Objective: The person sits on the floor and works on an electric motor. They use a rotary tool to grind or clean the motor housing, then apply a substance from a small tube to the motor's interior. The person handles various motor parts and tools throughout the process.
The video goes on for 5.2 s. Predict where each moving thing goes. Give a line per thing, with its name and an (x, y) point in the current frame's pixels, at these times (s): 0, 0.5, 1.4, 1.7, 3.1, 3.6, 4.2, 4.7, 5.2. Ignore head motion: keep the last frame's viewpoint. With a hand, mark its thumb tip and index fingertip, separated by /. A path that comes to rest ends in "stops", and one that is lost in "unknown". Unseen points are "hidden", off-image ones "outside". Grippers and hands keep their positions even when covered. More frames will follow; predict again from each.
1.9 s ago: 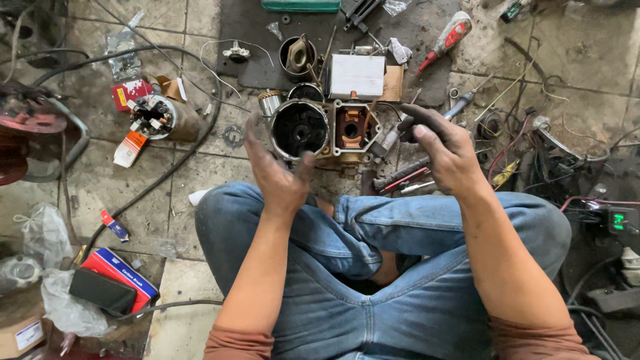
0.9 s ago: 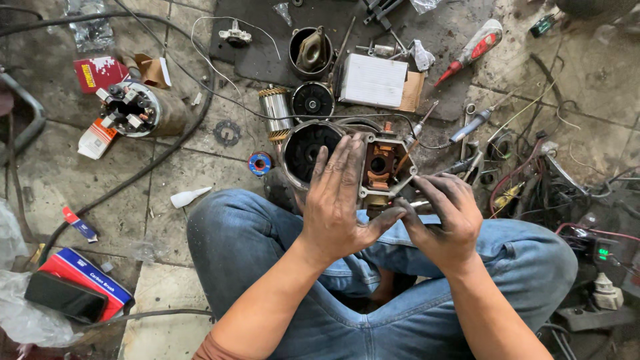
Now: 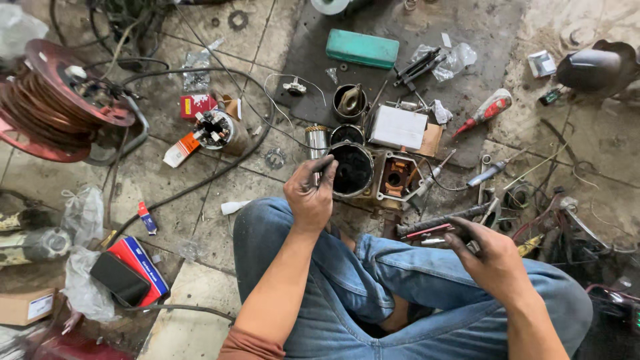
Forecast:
left hand: (336, 165)/(331, 162) (323, 166)/(312, 150) (318, 154)/(307, 145) (344, 159)/(345, 154) (295, 175)/(301, 155) (310, 187)/(308, 180) (253, 124)/(251, 120) (295, 133)/(293, 134) (349, 160)/(335, 139)
right hand: (450, 239)/(454, 216) (434, 213)/(441, 192) (430, 220)/(441, 195) (429, 216)/(440, 191) (447, 210)/(454, 193) (448, 210)/(455, 192) (448, 208)/(454, 192) (460, 205)/(462, 188) (444, 223)/(454, 201)

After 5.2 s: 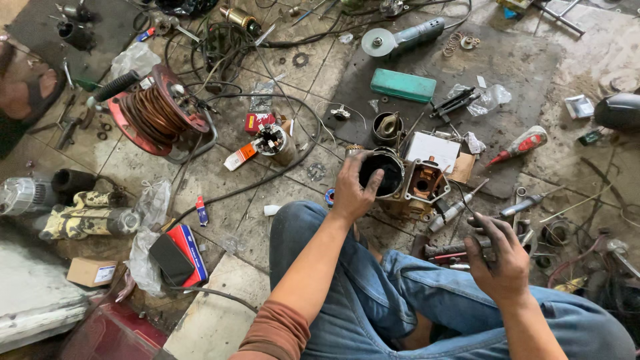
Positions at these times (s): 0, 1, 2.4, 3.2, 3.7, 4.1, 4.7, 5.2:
starter motor housing with copper contacts: (402, 180) (400, 182) (402, 181) (401, 181) (400, 182) (394, 192) (421, 231) (418, 229)
left hand: (382, 171)/(371, 152) (378, 172)/(367, 152) (387, 176)/(374, 153) (381, 175)/(372, 155) (379, 168)/(375, 154) (374, 182)/(358, 175) (428, 307)/(405, 272) (348, 207)/(355, 205)
right hand: (469, 237)/(480, 215) (467, 238)/(475, 218) (462, 235)/(472, 215) (463, 234)/(473, 214) (402, 260)/(417, 225) (398, 264)/(431, 222) (443, 229)/(455, 191) (395, 270)/(446, 225)

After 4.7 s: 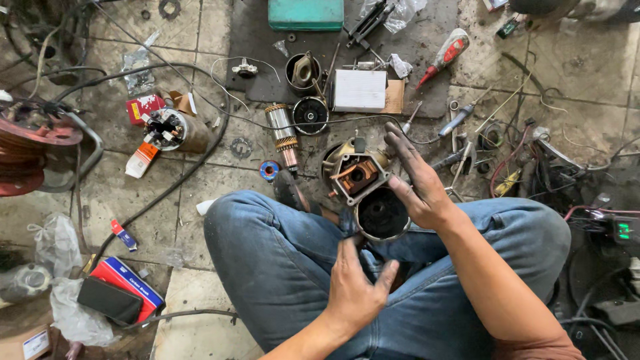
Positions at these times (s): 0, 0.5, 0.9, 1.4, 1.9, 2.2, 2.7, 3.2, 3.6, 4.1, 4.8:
starter motor housing with copper contacts: (368, 192) (366, 189) (374, 184) (379, 184) stops
claw hammer with black handle: (445, 163) (445, 163) (445, 163) (442, 162) (456, 158) (464, 155) (520, 152) (576, 171) (586, 158) (568, 179) (518, 169)
long thin metal bolt: (332, 66) (332, 66) (332, 66) (332, 66) (332, 66) (332, 66) (332, 66) (332, 66) (332, 66) (332, 66) (341, 50)
left hand: (394, 261)/(364, 233) (285, 186)/(292, 181) (304, 156)/(307, 151) (311, 156)/(312, 152) (301, 152)/(302, 149) (306, 150)/(307, 149) (316, 153)/(313, 149) (307, 158)/(304, 154) (309, 159)/(305, 155) (319, 159)/(315, 156) (366, 59)/(364, 52)
right hand: (390, 179)/(392, 133) (354, 232)/(391, 171) (389, 224)/(384, 153) (445, 139)/(447, 137) (416, 166)/(417, 164) (433, 161)/(423, 152) (505, 157)/(501, 151) (626, 158)/(576, 155) (577, 162)/(592, 137) (533, 184)/(525, 172) (490, 180)/(481, 179)

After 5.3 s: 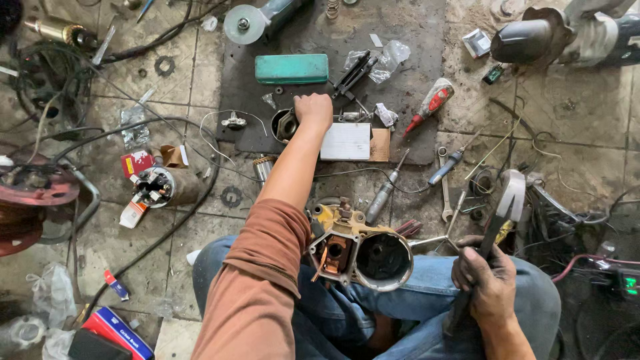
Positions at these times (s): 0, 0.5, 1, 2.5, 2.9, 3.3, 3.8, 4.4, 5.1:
claw hammer with black handle: (487, 245) (483, 238) (494, 262) outside outside outside outside (616, 341) (469, 257)
long thin metal bolt: (333, 90) (333, 95) (305, 205) hidden hidden hidden hidden (289, 232) (262, 162)
left hand: (323, 105)/(323, 106) (332, 99)/(322, 93) (306, 207)/(304, 196) (336, 238)/(341, 229) (335, 238)/(341, 223) (338, 239)/(341, 231) (337, 240)/(346, 224) (294, 239)/(289, 228) (267, 164)/(268, 160)
right hand: (469, 252)/(462, 244) (473, 246)/(466, 239) (476, 240)/(469, 233) (458, 290)/(425, 239) (453, 291)/(420, 250) (468, 282)/(456, 250) (462, 300)/(443, 273) (598, 283)/(613, 256) (479, 274)/(483, 266)

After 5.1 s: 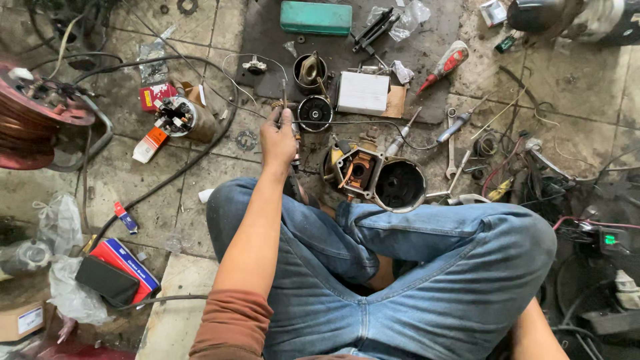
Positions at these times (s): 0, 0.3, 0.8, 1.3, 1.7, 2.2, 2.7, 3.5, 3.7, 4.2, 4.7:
claw hammer with black handle: (472, 200) (457, 191) stops
long thin metal bolt: (283, 103) (292, 105) (301, 104) (311, 101) (304, 106) (303, 119) (313, 123) (336, 92) (334, 102) stops
left hand: (288, 103)/(288, 103) (296, 111)/(300, 113) (299, 119)/(301, 113) (302, 115)/(302, 123) (300, 116)/(296, 118) (300, 116)/(296, 131) (310, 126)/(304, 131) (331, 133)/(313, 109) (322, 134)/(316, 118) (324, 128)/(320, 119) (326, 135)/(322, 126)
right hand: (474, 231)/(478, 226) (486, 226)/(488, 220) (566, 175)/(563, 166) (485, 170)/(484, 161) (473, 172)/(474, 160) (471, 172)/(472, 160) (468, 173)/(471, 162) (465, 175)/(469, 160) stops

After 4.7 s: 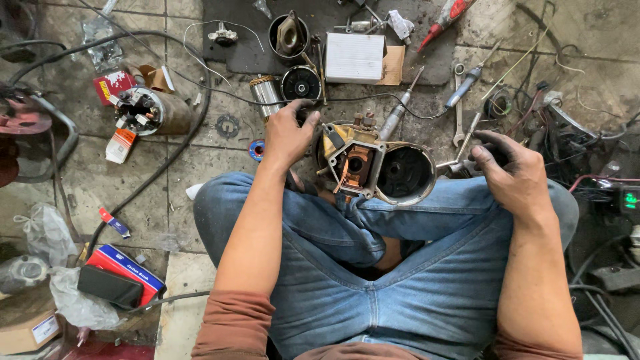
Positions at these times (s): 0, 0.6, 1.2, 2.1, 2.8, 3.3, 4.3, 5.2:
left hand: (316, 114)/(310, 102) (319, 114)/(314, 109) (321, 113)/(318, 108) (326, 125)/(329, 106) (343, 141)/(350, 122) (341, 140)/(349, 120) (345, 138)/(351, 119) (338, 144)/(346, 123)
right hand: (475, 149)/(480, 133) (476, 149)/(481, 133) (482, 147)/(488, 130) (486, 145)/(491, 130) (487, 144)/(492, 130) (485, 145)/(491, 132) (487, 143)/(493, 132) (426, 180)/(433, 155)

